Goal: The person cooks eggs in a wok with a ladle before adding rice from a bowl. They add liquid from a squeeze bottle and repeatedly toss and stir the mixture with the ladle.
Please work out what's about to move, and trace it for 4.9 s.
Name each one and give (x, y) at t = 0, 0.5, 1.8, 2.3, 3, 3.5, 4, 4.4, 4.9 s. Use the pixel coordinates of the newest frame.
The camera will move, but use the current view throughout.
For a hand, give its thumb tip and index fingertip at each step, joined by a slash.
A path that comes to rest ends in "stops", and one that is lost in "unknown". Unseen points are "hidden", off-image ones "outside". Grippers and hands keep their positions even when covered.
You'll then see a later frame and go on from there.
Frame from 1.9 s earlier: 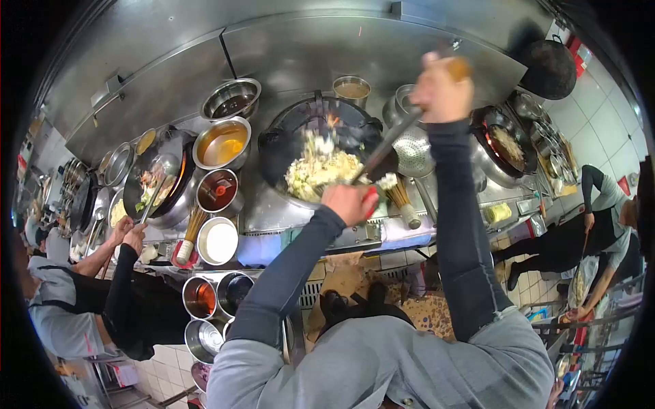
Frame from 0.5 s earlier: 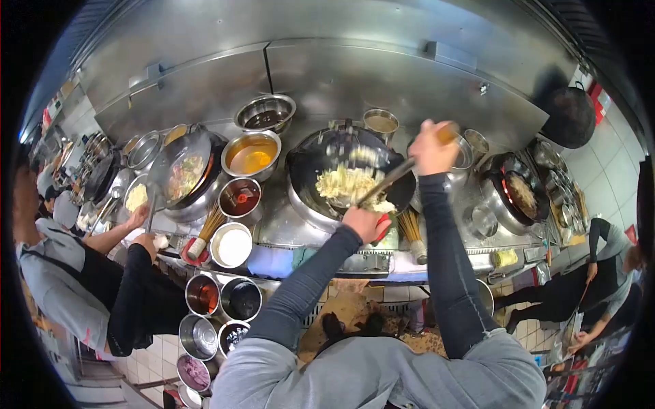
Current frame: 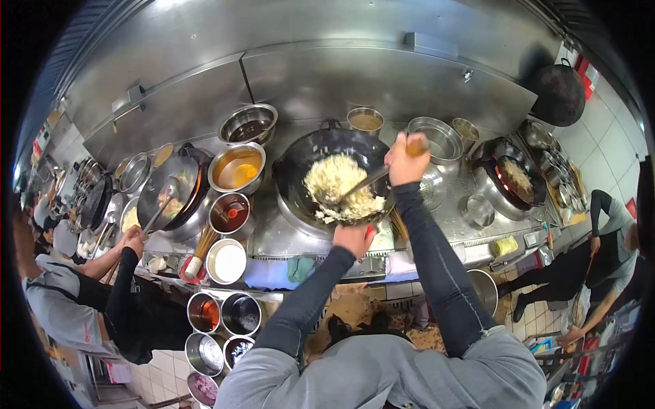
long steel ladle with wooden grip: (362, 185) (357, 182) (349, 144) (340, 139) (370, 145) (355, 141) (347, 136) (352, 126) (371, 150)
red pot-holder cloth: (369, 234) (370, 246) (355, 224) stops
left hand: (375, 235)/(363, 238) (374, 247)/(364, 248) (359, 218)/(345, 220) (359, 222)/(345, 223) (361, 221)/(345, 224) (360, 226)/(346, 228) (360, 222)/(346, 224) stops
right hand: (403, 132)/(413, 140) (407, 145)/(413, 154) (353, 91)/(359, 99) (347, 80)/(355, 91) (395, 88)/(397, 101) (355, 78)/(361, 87) (346, 73)/(351, 82) (358, 71)/(363, 79) (390, 100)/(399, 107)

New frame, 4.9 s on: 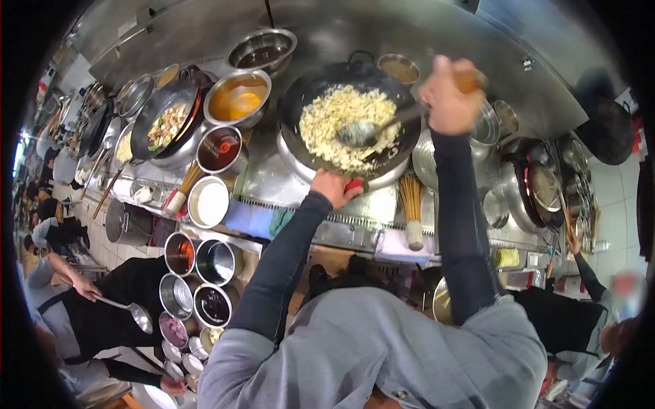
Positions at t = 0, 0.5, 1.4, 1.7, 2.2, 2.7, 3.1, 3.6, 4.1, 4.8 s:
long steel ladle with wooden grip: (394, 121) (391, 112) (389, 98) (381, 78) (409, 112) (396, 109) (396, 136) (403, 97) (390, 88) (372, 91)
right hand: (441, 62)/(451, 75) (427, 53)/(429, 70) (397, 13)/(404, 25) (411, 16)/(412, 31) (449, 23)/(453, 34) (437, 41)/(442, 53) (423, 68)/(430, 85) (441, 41)/(444, 56) (415, 12)/(415, 24) (389, 26)/(396, 34)

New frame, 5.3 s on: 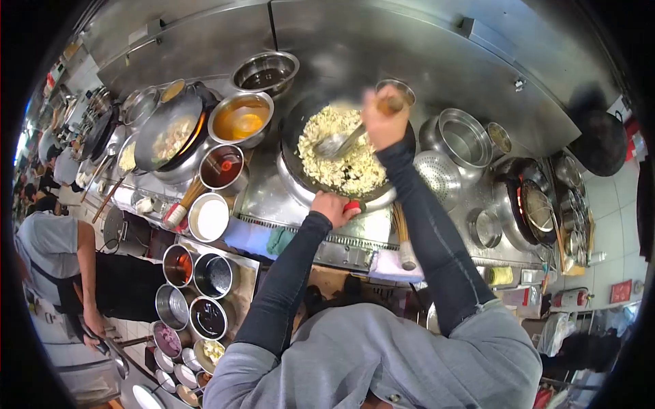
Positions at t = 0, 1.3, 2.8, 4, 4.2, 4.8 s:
black wok: (345, 146) (334, 186) (335, 176) (342, 191) (342, 159) (343, 168)
long steel ladle with wooden grip: (353, 137) (372, 182) (393, 208) (389, 208) (374, 196) (370, 174)
red pot-holder cloth: (352, 207) (354, 276) (368, 236) (361, 277) (369, 224) (361, 251)
left hand: (359, 212)/(341, 210) (357, 279)/(343, 275) (380, 229)/(357, 232) (367, 279)/(351, 272) (376, 222)/(357, 219) (364, 254)/(358, 244)
right hand: (367, 88)/(376, 104) (441, 123)/(446, 139) (477, 136)/(480, 153) (451, 161)/(457, 173) (443, 137)/(448, 152) (416, 194)/(426, 193)

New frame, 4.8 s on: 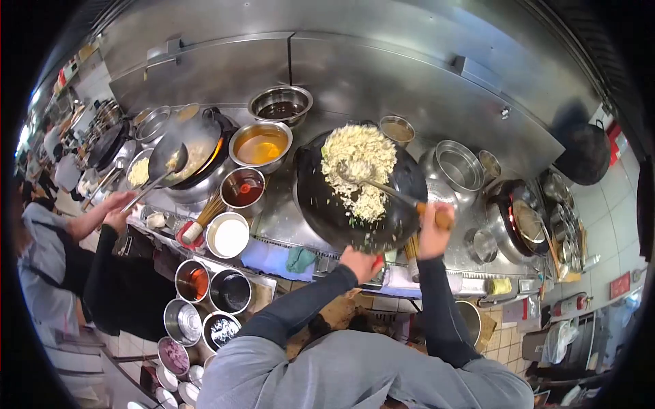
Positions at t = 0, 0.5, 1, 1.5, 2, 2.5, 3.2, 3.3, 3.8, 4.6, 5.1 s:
black wok: (361, 190) (360, 173) (361, 171) (362, 171) (362, 172) (363, 173) (366, 172) (365, 171) (361, 171) (361, 199) (359, 177)
long steel ladle with wooden grip: (389, 191) (384, 194) (393, 181) (379, 186) (381, 179) (370, 177) (383, 175) (401, 173) (398, 210) (435, 252) (411, 235)
red pot-holder cloth: (379, 263) (368, 228) (365, 228) (365, 228) (364, 229) (364, 229) (362, 229) (362, 228) (363, 230) (390, 244) (375, 235)
left hand: (382, 265)/(375, 257) (367, 229)/(361, 221) (367, 227)/(357, 224) (367, 227)/(357, 223) (367, 228)/(357, 225) (366, 227)/(356, 223) (364, 228)/(355, 224) (365, 227)/(355, 223) (365, 227)/(355, 225) (397, 238)/(379, 240) (381, 237)/(367, 239)
right hand: (428, 206)/(435, 205) (395, 216)/(389, 216) (407, 227)/(410, 208) (389, 223)/(392, 211) (396, 220)/(400, 208) (382, 209)/(383, 204) (388, 210)/(391, 203) (406, 209)/(410, 197) (431, 251)/(425, 230) (497, 295)/(483, 274) (459, 283)/(452, 260)

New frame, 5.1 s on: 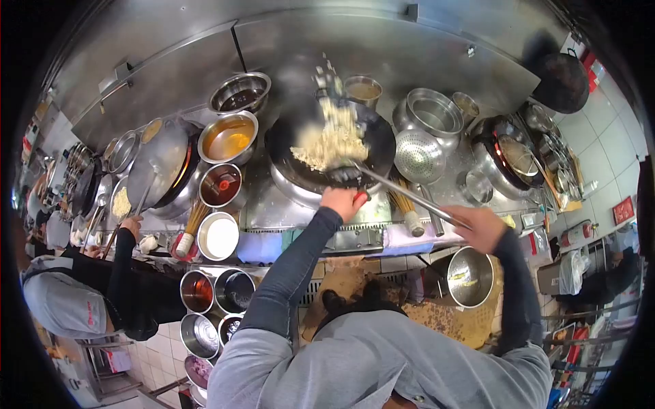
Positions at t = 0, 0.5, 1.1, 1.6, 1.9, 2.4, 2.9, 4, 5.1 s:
black wok: (331, 143) (335, 159) (327, 137) (332, 135) (334, 131) (333, 143) (335, 168) (329, 138) (340, 135)
long steel ladle with wooden grip: (397, 189) (369, 160) (374, 153) (355, 149) (381, 178) (376, 166) (427, 208) (377, 134) (354, 146)
red pot-holder cloth: (361, 197) (372, 224) (349, 192) (346, 195) (348, 192) (366, 204) (377, 222) (356, 190) (354, 192)
left hand: (368, 198)/(355, 204) (374, 228)/(366, 226) (353, 190)/(343, 187) (348, 192)/(337, 193) (351, 191)/(340, 192) (369, 206)/(359, 205) (383, 215)/(364, 219) (360, 189)/(348, 187) (357, 189)/(346, 190)
right hand: (459, 230)/(446, 206) (415, 209)/(406, 192) (403, 198)/(402, 179) (379, 188)/(380, 175) (426, 226)/(421, 202) (423, 200)/(411, 183) (505, 244)/(488, 222) (388, 172)/(390, 155) (373, 180)/(372, 174)

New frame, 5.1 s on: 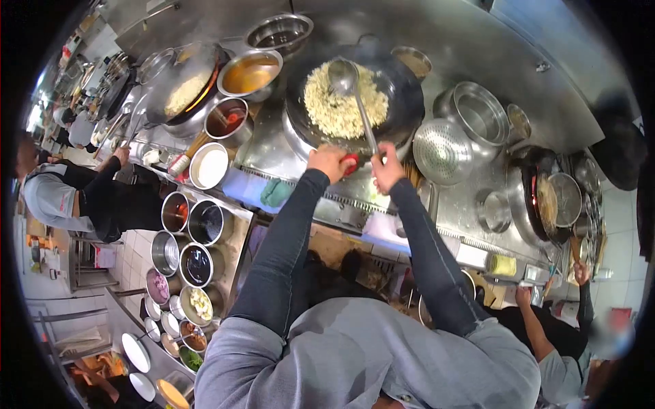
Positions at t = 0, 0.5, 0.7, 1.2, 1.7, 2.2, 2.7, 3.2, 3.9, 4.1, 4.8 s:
black wok: (354, 98) (356, 100) (353, 97) (347, 102) (349, 98) (349, 98) (350, 97) (348, 97) (330, 138) (336, 115) (331, 109)
long steel ladle with wooden grip: (363, 115) (378, 124) (373, 144) (360, 126) (362, 120) (400, 114) (390, 151) (371, 160) (373, 147) (394, 203) (359, 151)
red pot-holder cloth: (350, 164) (350, 163) (350, 164) (348, 163) (344, 163) (343, 162) (342, 162) (349, 163) (352, 221) (352, 190) (351, 175)
left hand: (353, 162)/(343, 158) (353, 163)/(342, 160) (353, 162)/(341, 159) (351, 162)/(341, 156) (348, 162)/(337, 157) (345, 161)/(335, 156) (344, 159)/(335, 154) (352, 160)/(343, 160) (360, 212)/(350, 205) (357, 193)/(342, 196) (358, 168)/(347, 171)
right hand: (371, 158)/(375, 151) (393, 178)/(396, 165) (397, 180)/(391, 174) (375, 162)/(377, 157) (372, 167)/(379, 157) (405, 162)/(412, 152) (429, 210)/(424, 182) (404, 240)/(407, 208) (408, 215)/(407, 184) (456, 281)/(451, 246) (396, 219)/(391, 208)

